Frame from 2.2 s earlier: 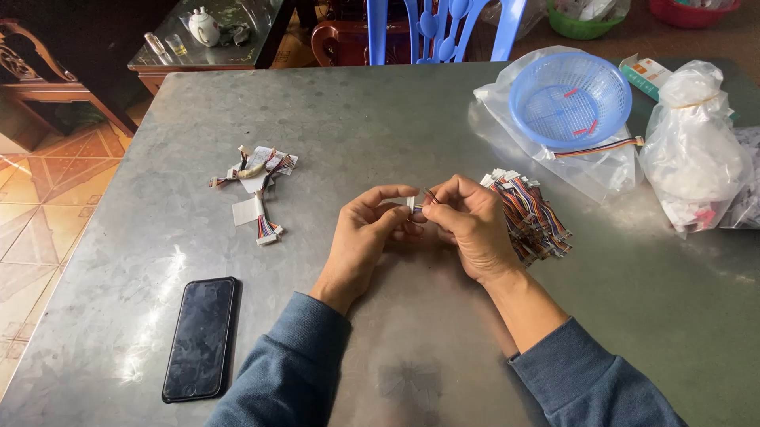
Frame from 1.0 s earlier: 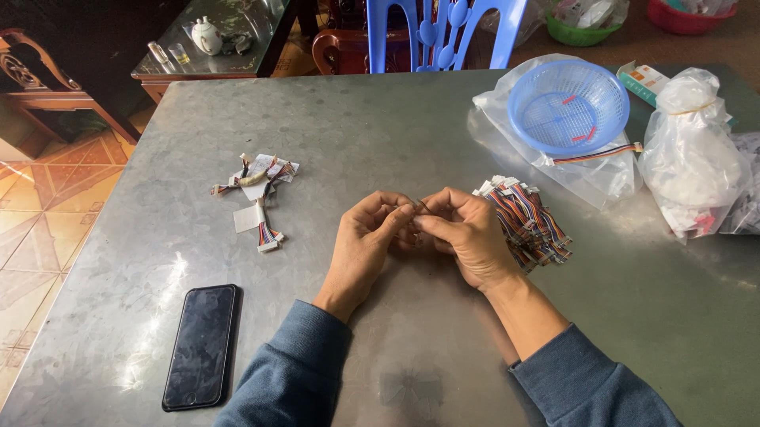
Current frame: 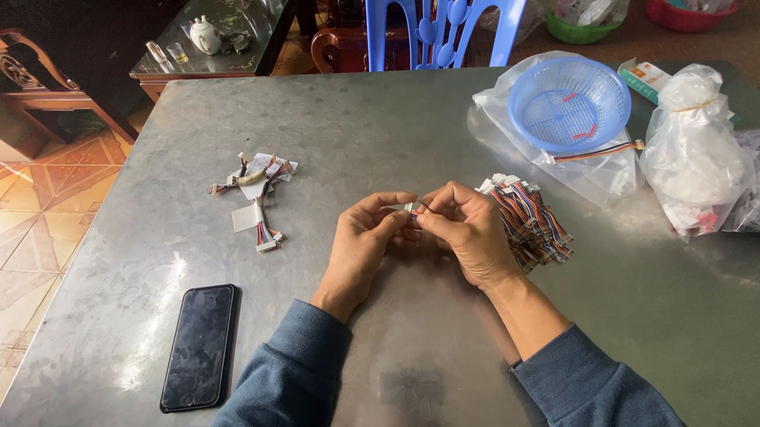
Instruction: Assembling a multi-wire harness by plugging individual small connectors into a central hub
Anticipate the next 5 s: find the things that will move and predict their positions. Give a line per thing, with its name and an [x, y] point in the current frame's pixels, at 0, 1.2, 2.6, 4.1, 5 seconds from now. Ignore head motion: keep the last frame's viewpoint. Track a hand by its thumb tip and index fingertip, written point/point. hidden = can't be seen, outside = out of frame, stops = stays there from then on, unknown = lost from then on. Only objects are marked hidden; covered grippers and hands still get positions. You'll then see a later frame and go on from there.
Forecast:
multicolored wire harness: [417, 216] [419, 214] [417, 217] [417, 213] [491, 199]
left hand: [407, 212]/[414, 195] [408, 206]/[414, 206] [407, 212]/[416, 197] [406, 212]/[417, 199] [354, 207]/[366, 188]
right hand: [416, 218]/[427, 218] [419, 213]/[424, 212] [423, 209]/[430, 209] [417, 213]/[423, 214] [475, 194]/[480, 188]

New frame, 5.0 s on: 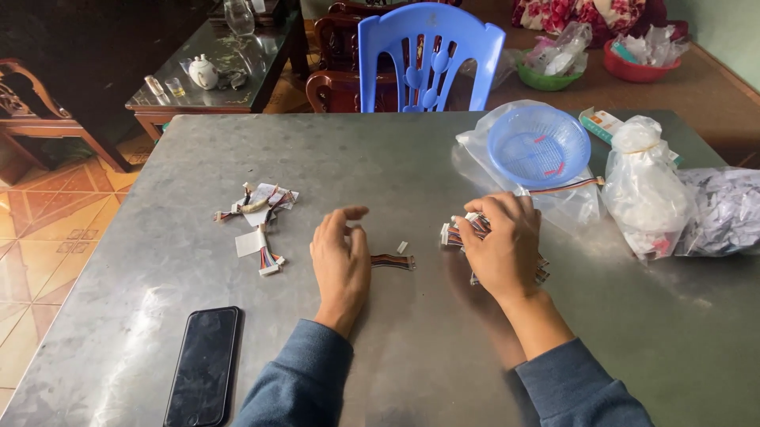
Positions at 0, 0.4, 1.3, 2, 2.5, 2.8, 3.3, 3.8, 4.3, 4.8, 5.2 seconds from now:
multicolored wire harness: [391, 261] [378, 259] [415, 221] [407, 222] [406, 219] [418, 219] [437, 218] [434, 225] [422, 228] [419, 226] [425, 227]
small white connector housing: [403, 247] hidden hidden hidden hidden hidden [408, 238] [405, 239] [404, 237] [402, 230] [407, 230]
left hand: [352, 231]/[363, 213] [333, 219]/[347, 204] [426, 248]/[418, 234] [409, 243]/[415, 232] [403, 237]/[394, 206] [410, 243]/[403, 208] [401, 250]/[408, 234] [408, 248]/[402, 241] [416, 241]/[410, 235] [405, 228]/[407, 225] [405, 227]/[408, 231]
right hand: [461, 219]/[465, 214] [389, 265]/[388, 257] [416, 223]/[426, 226] [410, 227]/[419, 225] [412, 223]/[415, 228] [409, 223]/[415, 226] [428, 222]/[428, 221] [415, 231]/[421, 233] [411, 231]/[416, 231] stops

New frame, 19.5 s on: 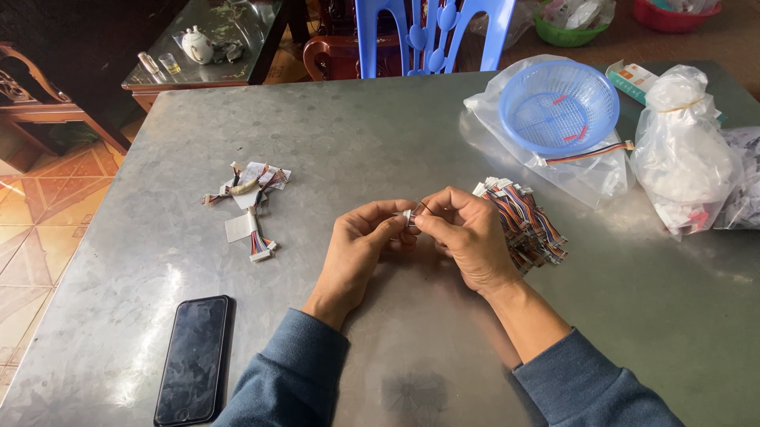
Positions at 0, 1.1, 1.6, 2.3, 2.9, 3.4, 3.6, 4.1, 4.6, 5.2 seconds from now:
multicolored wire harness: [417, 218] [414, 217] [415, 221] [415, 221] [412, 220] [411, 219] [477, 199] hidden hidden hidden
small white connector housing: [408, 216] hidden [408, 217] [408, 216] [407, 215] [405, 214] [457, 187] hidden hidden hidden
bunch of multicolored wire harnesses: [522, 224] [522, 224] [522, 224] [522, 224] [522, 224] [522, 224] [522, 224] [491, 226] [419, 240] [428, 235]
left hand: [404, 219]/[413, 206] [407, 214]/[413, 210] [405, 216]/[414, 208] [404, 216]/[413, 205] [403, 220]/[413, 206] [403, 222]/[406, 194] [397, 218]/[399, 196] [391, 218]/[392, 199] [398, 222]/[398, 205] [384, 209]/[392, 185]
right hand: [416, 221]/[423, 222] [412, 222]/[421, 223] [419, 224]/[425, 225] [419, 225]/[424, 226] [415, 221]/[420, 224] [415, 224]/[415, 223] [466, 194]/[469, 193] [452, 232]/[492, 183] [401, 261]/[414, 205] [409, 259]/[409, 200]

